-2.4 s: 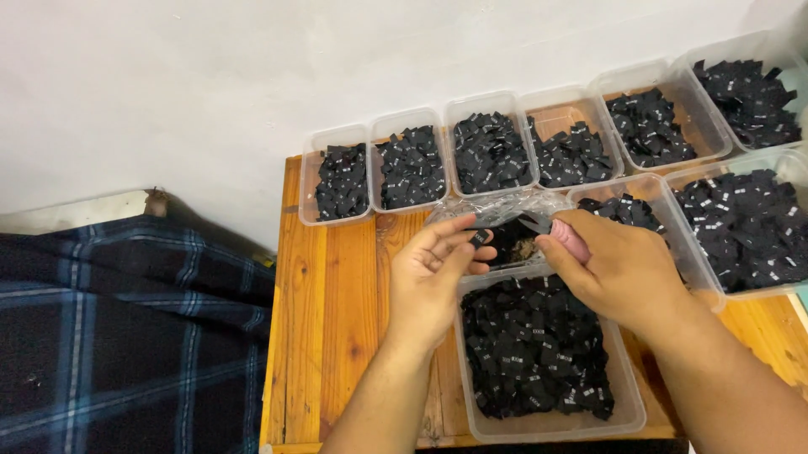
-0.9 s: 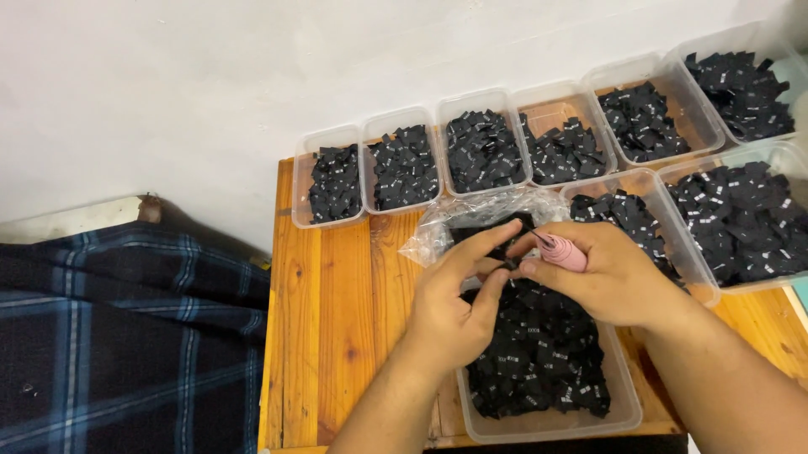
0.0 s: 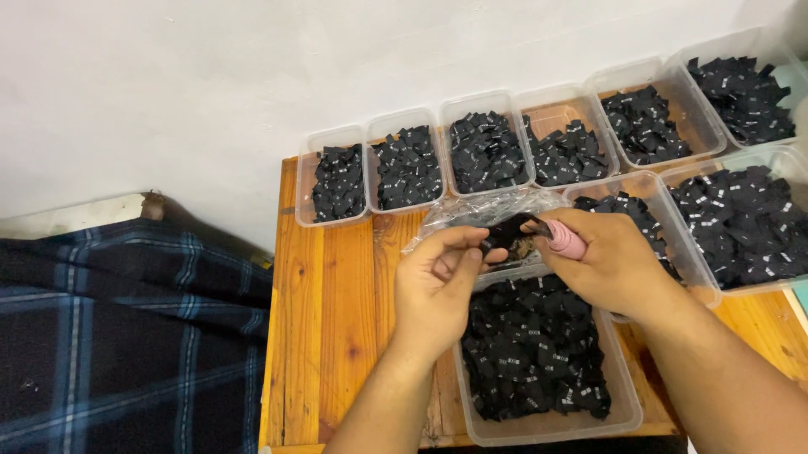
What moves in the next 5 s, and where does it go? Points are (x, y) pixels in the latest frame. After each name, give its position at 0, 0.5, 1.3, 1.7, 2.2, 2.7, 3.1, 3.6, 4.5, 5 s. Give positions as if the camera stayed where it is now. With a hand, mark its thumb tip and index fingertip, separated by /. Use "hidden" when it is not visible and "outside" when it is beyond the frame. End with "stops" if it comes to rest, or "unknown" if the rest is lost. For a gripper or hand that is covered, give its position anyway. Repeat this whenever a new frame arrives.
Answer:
pink-handled thread snips: (559, 236) (581, 225) (576, 226) (578, 225) (574, 226) (572, 229) (578, 237) (578, 245) (581, 238) (565, 239)
small black fabric label: hidden hidden hidden hidden hidden hidden (507, 272) (525, 251) (534, 256) (514, 243)
left hand: (475, 254)/(485, 235) (467, 245)/(474, 220) (453, 200)/(443, 172) (472, 173)/(479, 153) (490, 279)/(494, 279) (497, 317)/(494, 324) (510, 272)/(501, 275) (521, 260)/(527, 258) (528, 262)/(530, 255) (507, 249)/(510, 243)
right hand: (540, 243)/(534, 231) (554, 230)/(542, 201) (550, 229)/(543, 202) (552, 228)/(547, 200) (545, 222)/(575, 244) (543, 227)/(555, 233) (547, 240)/(546, 244) (543, 254)/(539, 252) (545, 250)/(548, 257) (556, 253)/(541, 225)

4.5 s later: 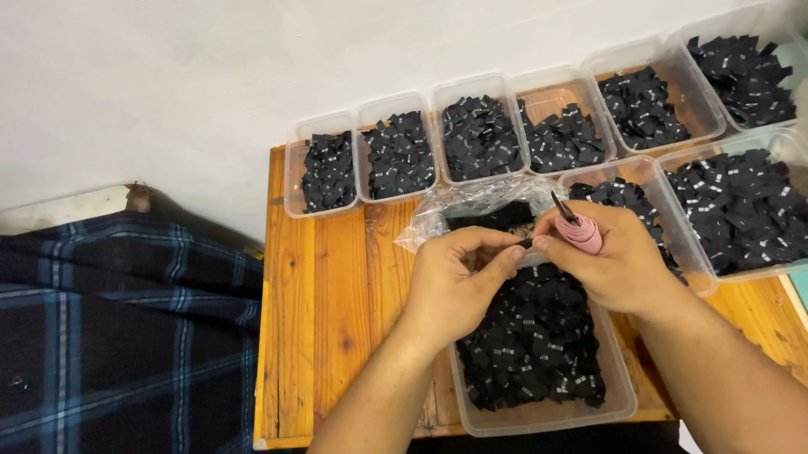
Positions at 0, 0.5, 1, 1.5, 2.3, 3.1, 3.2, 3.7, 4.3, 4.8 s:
pink-handled thread snips: (574, 227) (558, 228) (541, 249) (539, 253) (539, 249) (538, 245) (538, 245) (537, 245) (557, 224) (557, 234)
small black fabric label: (526, 246) (507, 234) (499, 238) (500, 242) (497, 238) (504, 238) (504, 238) (503, 238) (487, 237) (497, 258)
left hand: (521, 253)/(523, 245) (499, 240)/(502, 234) (491, 241)/(493, 237) (492, 244)/(497, 243) (489, 241)/(494, 239) (497, 245)/(500, 242) (496, 246)/(499, 242) (495, 244)/(498, 240) (480, 247)/(487, 251) (490, 262)/(500, 276)
right hand: (538, 240)/(541, 247) (549, 244)/(535, 214) (533, 258)/(517, 241) (531, 261)/(515, 244) (532, 255)/(516, 241) (531, 252)/(516, 242) (530, 253)/(517, 242) (530, 249)/(518, 245) (554, 230)/(546, 217) (550, 239)/(536, 229)

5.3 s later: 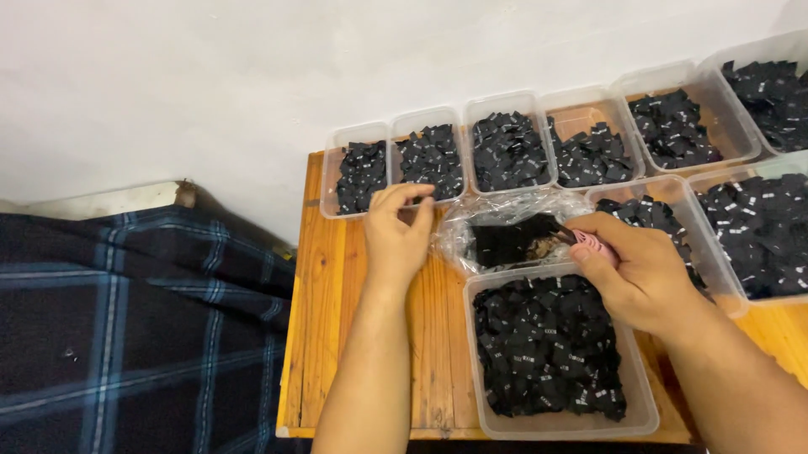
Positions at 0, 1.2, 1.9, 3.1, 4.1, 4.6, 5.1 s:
small black fabric label: hidden hidden hidden (534, 276) (500, 237) (413, 183) hidden
left hand: (428, 201)/(435, 190) (436, 208)/(442, 195) (533, 317)/(555, 318) (534, 287)/(535, 282) (495, 244)/(505, 232) (415, 191)/(417, 178) (477, 170)/(485, 148)

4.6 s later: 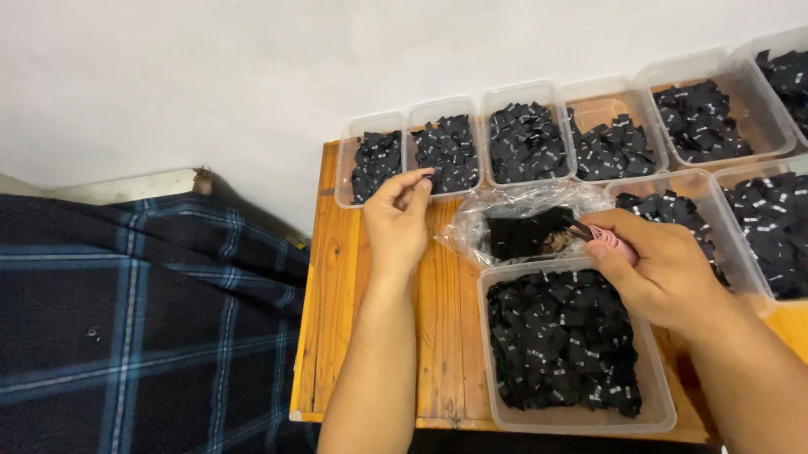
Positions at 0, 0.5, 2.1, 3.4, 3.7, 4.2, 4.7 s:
pink-handled thread snips: (601, 238) (602, 235) (596, 246) (599, 269) (598, 273) (615, 253) (625, 246)
small black fabric label: hidden hidden hidden (551, 277) (556, 272) (570, 251) (573, 248)
left hand: (430, 183)/(432, 170) (494, 163)/(502, 140) (527, 408)/(511, 429) (542, 280)/(539, 253) (551, 273)/(544, 247) (564, 251)/(560, 249) (566, 253)/(574, 244)
right hand: (597, 246)/(584, 227) (597, 245)/(585, 226) (585, 253)/(576, 238) (562, 287)/(561, 263) (563, 281)/(569, 276) (576, 262)/(578, 264) (585, 255)/(583, 252)

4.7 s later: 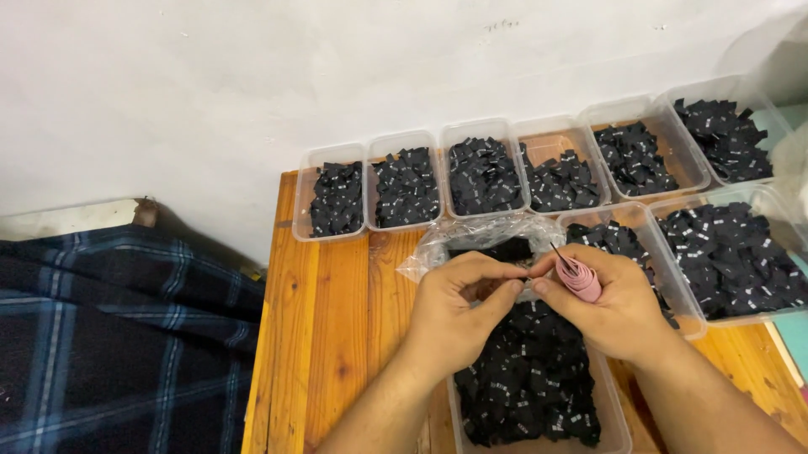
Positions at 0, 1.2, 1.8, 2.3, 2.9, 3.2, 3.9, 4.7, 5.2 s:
pink-handled thread snips: (573, 274) (571, 274) (551, 279) stops
small black fabric label: (526, 277) (510, 266) (505, 265) (508, 264) stops
left hand: (520, 283)/(527, 273) (507, 273)/(506, 271) (500, 269)/(502, 265) (502, 269)/(505, 266) (504, 272)/(506, 265) (505, 272)/(509, 267) (502, 269)/(506, 263) (506, 271)/(511, 266) (508, 267)/(509, 262)

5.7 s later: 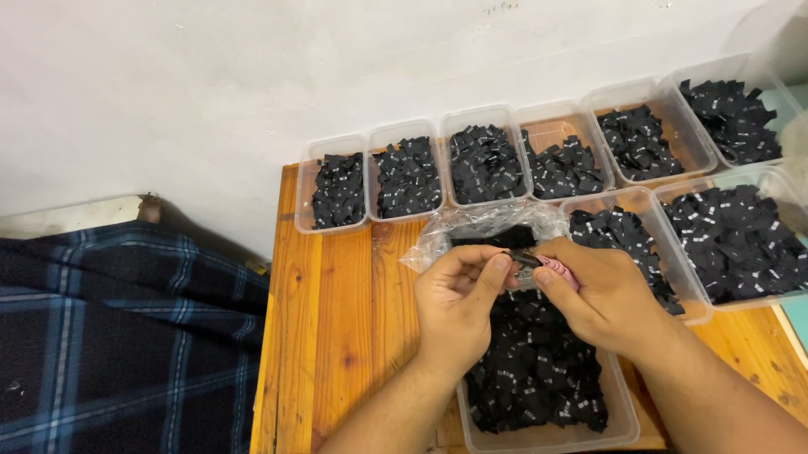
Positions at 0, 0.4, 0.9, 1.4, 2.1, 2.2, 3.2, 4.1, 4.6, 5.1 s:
pink-handled thread snips: (549, 266) (548, 266) (549, 266) (547, 266) (545, 268) (544, 268) (562, 248) (565, 241) stops
small black fabric label: (509, 253) (510, 255) (509, 255) (513, 256) (511, 258) (510, 257) (461, 224) hidden hidden hidden
left hand: (506, 257)/(506, 253) (508, 258)/(509, 253) (507, 258)/(507, 253) (508, 262)/(509, 256) (504, 261)/(505, 257) (504, 261)/(505, 257) (455, 236)/(456, 217) (425, 211)/(429, 198) (481, 300)/(490, 305) (513, 324)/(512, 329)
right hand: (542, 268)/(527, 270) (542, 268)/(526, 271) (541, 267)/(527, 270) (541, 268)/(527, 270) (537, 268)/(524, 274) (536, 268)/(524, 277) (558, 252)/(552, 252) (561, 245)/(554, 241) stops

